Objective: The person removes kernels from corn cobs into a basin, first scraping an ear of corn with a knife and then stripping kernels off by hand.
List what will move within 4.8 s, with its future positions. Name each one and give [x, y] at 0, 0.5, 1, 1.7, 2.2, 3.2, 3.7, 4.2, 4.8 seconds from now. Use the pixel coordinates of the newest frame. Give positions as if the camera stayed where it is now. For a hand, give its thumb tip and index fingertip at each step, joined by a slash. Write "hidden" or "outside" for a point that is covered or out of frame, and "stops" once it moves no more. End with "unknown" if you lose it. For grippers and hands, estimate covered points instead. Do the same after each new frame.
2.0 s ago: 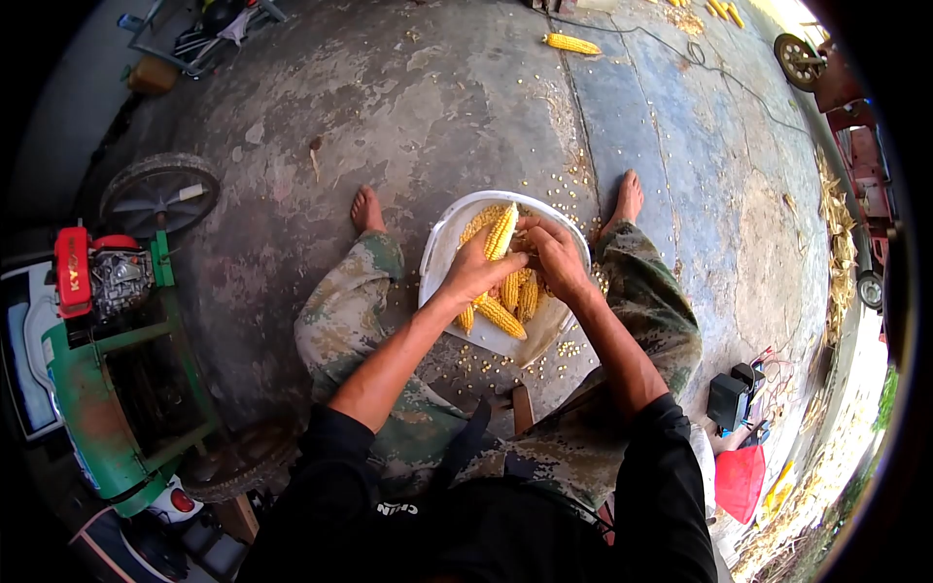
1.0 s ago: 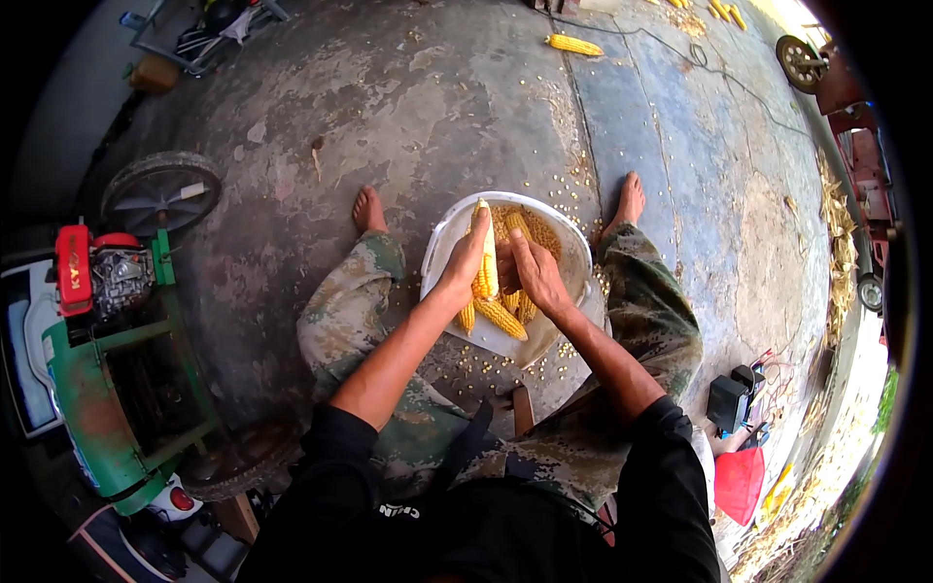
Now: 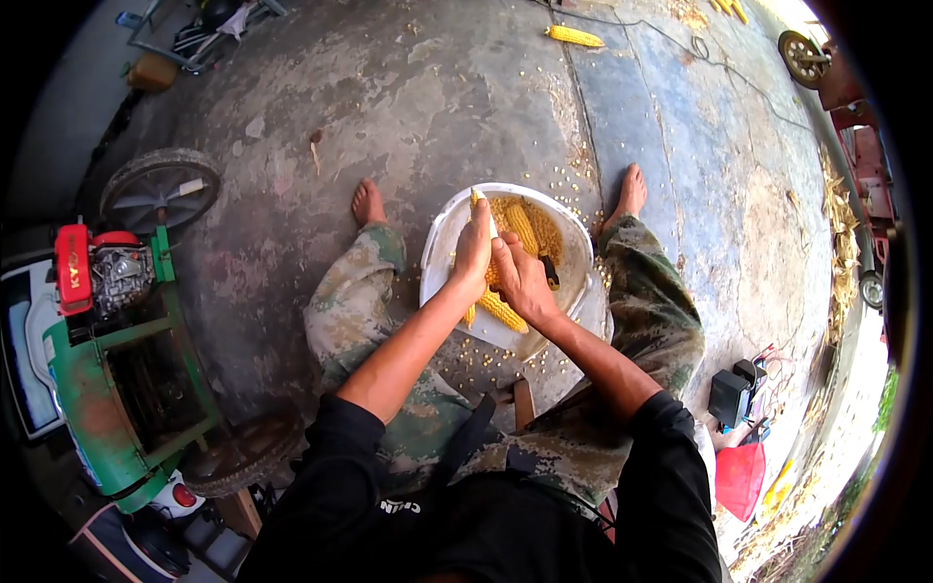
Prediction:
partly shelled corn cob: [487, 233] [492, 240] [493, 240] [490, 244] [493, 244] [512, 239] [511, 235] [511, 238] [522, 247]
left hand: [482, 201]/[505, 222] [476, 202]/[501, 221] [476, 202]/[500, 221] [475, 208]/[496, 224] [479, 207]/[501, 220] [523, 237]/[520, 216] [526, 241]/[519, 223] [525, 231]/[525, 231] [529, 221]/[536, 243]
right hand: [500, 243]/[496, 262] [524, 229]/[499, 256] [519, 233]/[502, 261] [510, 241]/[498, 256] [507, 241]/[503, 267] [526, 220]/[513, 245] [534, 219]/[517, 234] [533, 222]/[517, 235] [550, 212]/[539, 224]

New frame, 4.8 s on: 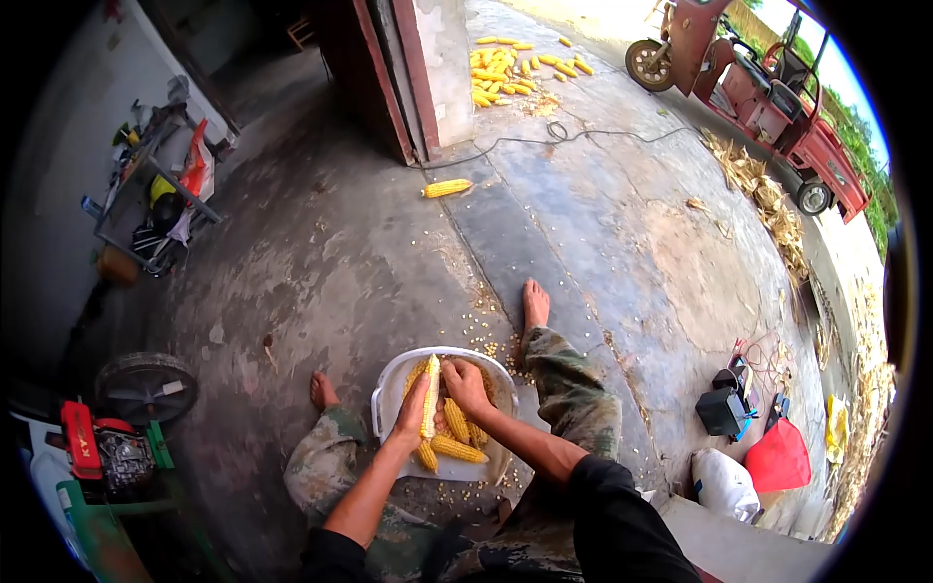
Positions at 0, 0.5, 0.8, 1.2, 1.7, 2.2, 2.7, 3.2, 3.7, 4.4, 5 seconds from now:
partly shelled corn cob: [430, 396] [435, 396] [431, 393] [429, 396] [419, 390] [424, 391] [424, 406] [420, 408] [431, 415] [448, 410] [456, 407]
left hand: [424, 376]/[439, 390] [438, 375]/[443, 370] [443, 375]/[443, 370] [423, 377]/[432, 364] [431, 385]/[424, 368] [438, 397]/[426, 370] [423, 379]/[434, 388] [420, 379]/[430, 395] [421, 383]/[443, 391] [435, 390]/[447, 404] [445, 396]/[448, 402]
right hand: [443, 361]/[441, 373] [442, 362]/[442, 375] [449, 368]/[439, 369] [442, 358]/[430, 371] [430, 373]/[423, 381] [429, 374]/[430, 387] [437, 370]/[433, 371] [432, 376]/[427, 375] [431, 367]/[428, 387] [444, 361]/[443, 369] [455, 357]/[452, 369]

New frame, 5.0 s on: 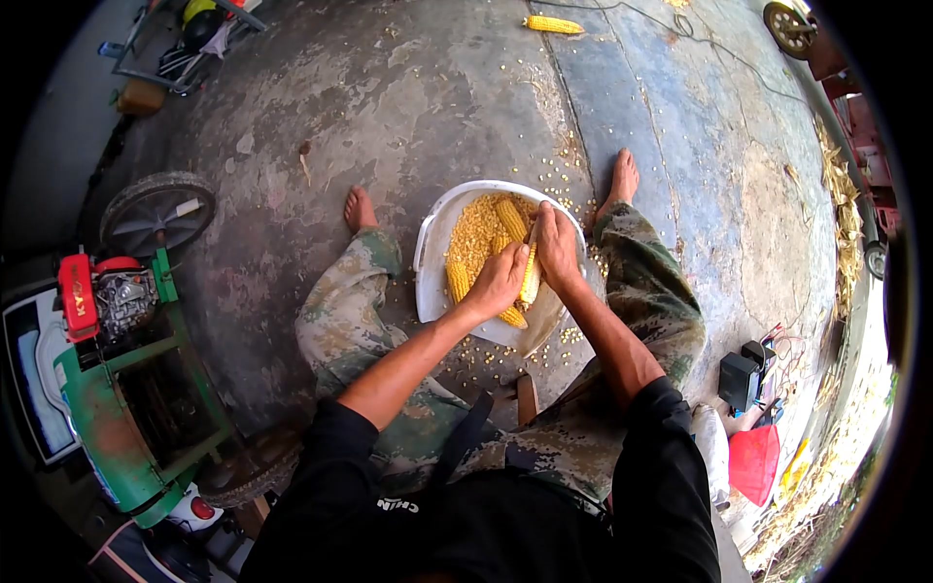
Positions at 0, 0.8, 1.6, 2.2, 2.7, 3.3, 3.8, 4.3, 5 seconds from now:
partly shelled corn cob: [532, 265] [536, 259] [534, 260] [539, 260] [533, 256] [510, 232] [499, 225] [500, 221] [501, 238]
left hand: [528, 249]/[525, 257] [523, 246]/[525, 260] [519, 240]/[523, 274] [533, 250]/[531, 260] [507, 235]/[508, 242] [509, 229]/[521, 237] [511, 237]/[509, 238] [510, 228]/[516, 239] [502, 226]/[520, 247]
right hand: [548, 205]/[535, 217] [557, 204]/[540, 219] [557, 206]/[539, 220] [565, 206]/[548, 217] [561, 199]/[541, 205] [526, 199]/[509, 211] [511, 219]/[495, 217] [527, 217]/[509, 209] [531, 204]/[514, 208]

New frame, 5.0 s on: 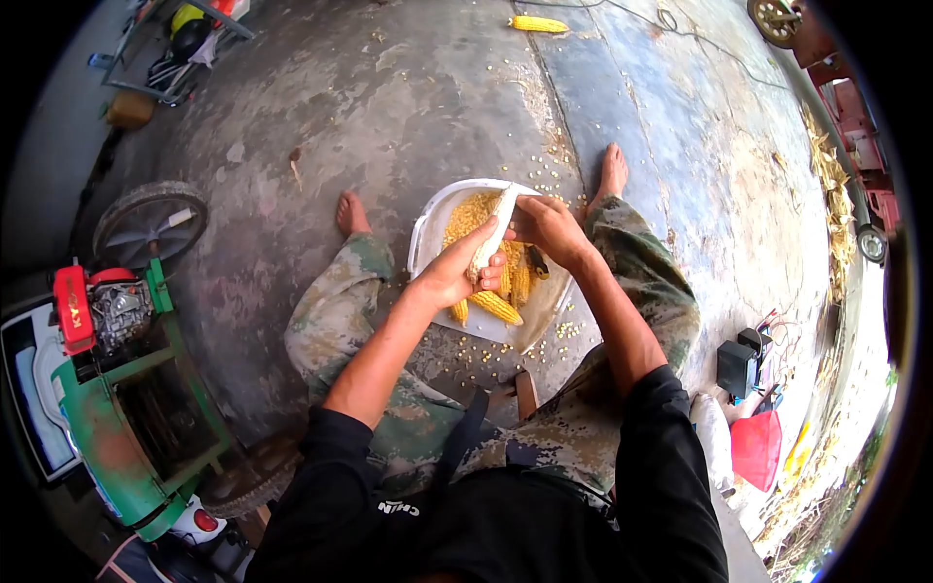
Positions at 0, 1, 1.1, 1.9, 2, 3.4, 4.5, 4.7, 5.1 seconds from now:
partly shelled corn cob: [493, 233] [511, 219] [517, 224] [662, 219] [772, 276] hidden hidden hidden hidden
full yellow ear of corn: [520, 281] [520, 281] [520, 281] [520, 281] [520, 281] [520, 281] [513, 277] [506, 279] [480, 286]
left hand: [493, 221]/[512, 241] [514, 250]/[506, 249] [517, 251]/[508, 255] [486, 222]/[472, 194] [482, 212]/[469, 189] [449, 204]/[448, 194] [470, 222]/[469, 219] [481, 241]/[492, 258] [472, 254]/[494, 270]
right hand: [521, 199]/[504, 204] [534, 192]/[525, 184] [541, 187]/[533, 182] [712, 231]/[690, 234] [807, 290]/[793, 289] [522, 258]/[541, 253] [519, 287]/[520, 270] [517, 304]/[517, 275] [530, 287]/[524, 285]

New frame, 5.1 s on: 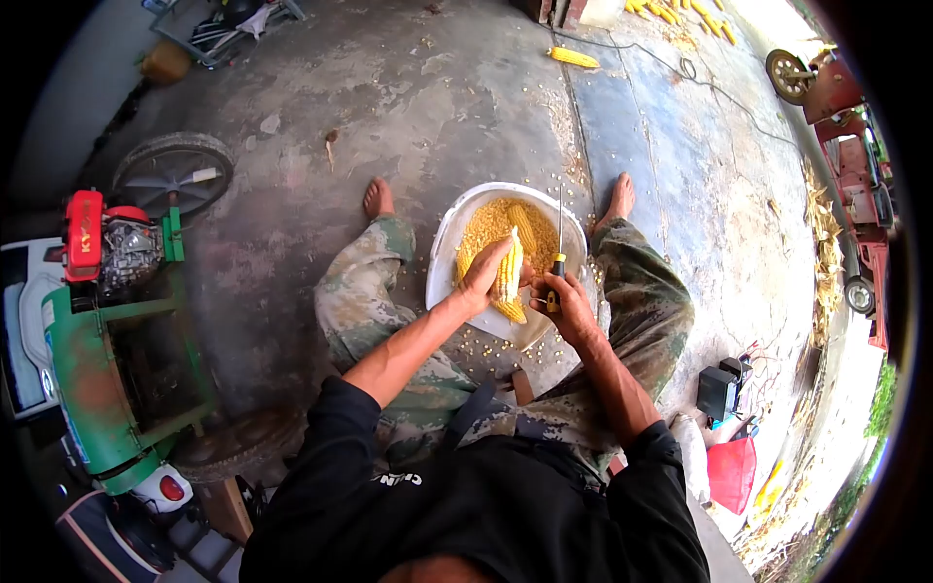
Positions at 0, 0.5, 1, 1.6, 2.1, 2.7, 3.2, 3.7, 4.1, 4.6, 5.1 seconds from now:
black and yellow handled screwdriver: [560, 254] [532, 266] [515, 284] [526, 276] [525, 282] [527, 286] [524, 287] [521, 289] [519, 290] [517, 287] [513, 279]
full yellow ear of corn: [509, 267] [483, 234] [467, 230] [488, 243] [492, 249] [497, 250] [499, 258] stops
left hand: [506, 238]/[522, 255] [469, 215]/[489, 221] [452, 207]/[470, 214] [483, 219]/[490, 228] [479, 232]/[495, 236] [479, 235]/[498, 236] [489, 238]/[498, 247] [482, 248]/[499, 252] stops
right hand: [550, 274]/[544, 274] [546, 281]/[529, 290] [536, 300]/[523, 303] [542, 293]/[536, 288] [538, 296]/[536, 292] [538, 298]/[538, 293] [535, 298]/[535, 294] [532, 300]/[531, 295] [530, 302]/[530, 296] [529, 299]/[530, 293] [520, 287]/[522, 283]

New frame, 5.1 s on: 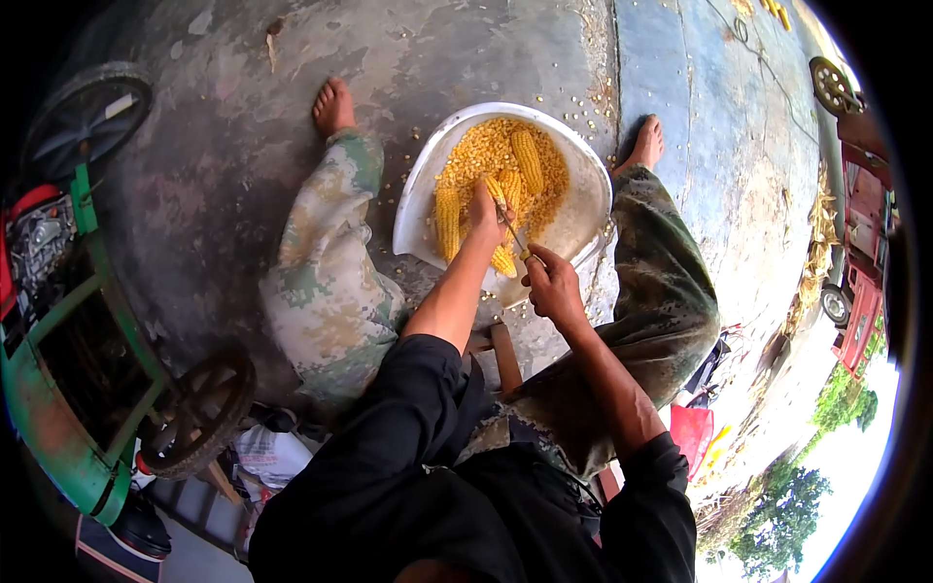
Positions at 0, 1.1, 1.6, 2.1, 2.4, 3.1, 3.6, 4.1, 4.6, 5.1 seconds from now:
black and yellow handled screwdriver: [523, 251] [514, 232] [508, 241] [525, 232] [523, 237] [504, 231] [503, 216] [506, 227] [505, 214] [503, 200]
left hand: [476, 178]/[499, 189] [475, 176]/[484, 191] [473, 172]/[487, 186] [473, 172]/[495, 179] [475, 173]/[497, 180] [475, 172]/[487, 186] [474, 166]/[493, 178] [476, 170]/[486, 178] [476, 174]/[492, 181] [474, 174]/[479, 179]
right hand: [530, 260]/[530, 248] [522, 238]/[517, 234] [519, 246]/[514, 237] [537, 243]/[531, 233] [534, 248]/[528, 237] [510, 238]/[507, 229] [513, 225]/[509, 217] [514, 240]/[510, 230] [512, 229]/[509, 222] [511, 218]/[510, 212]

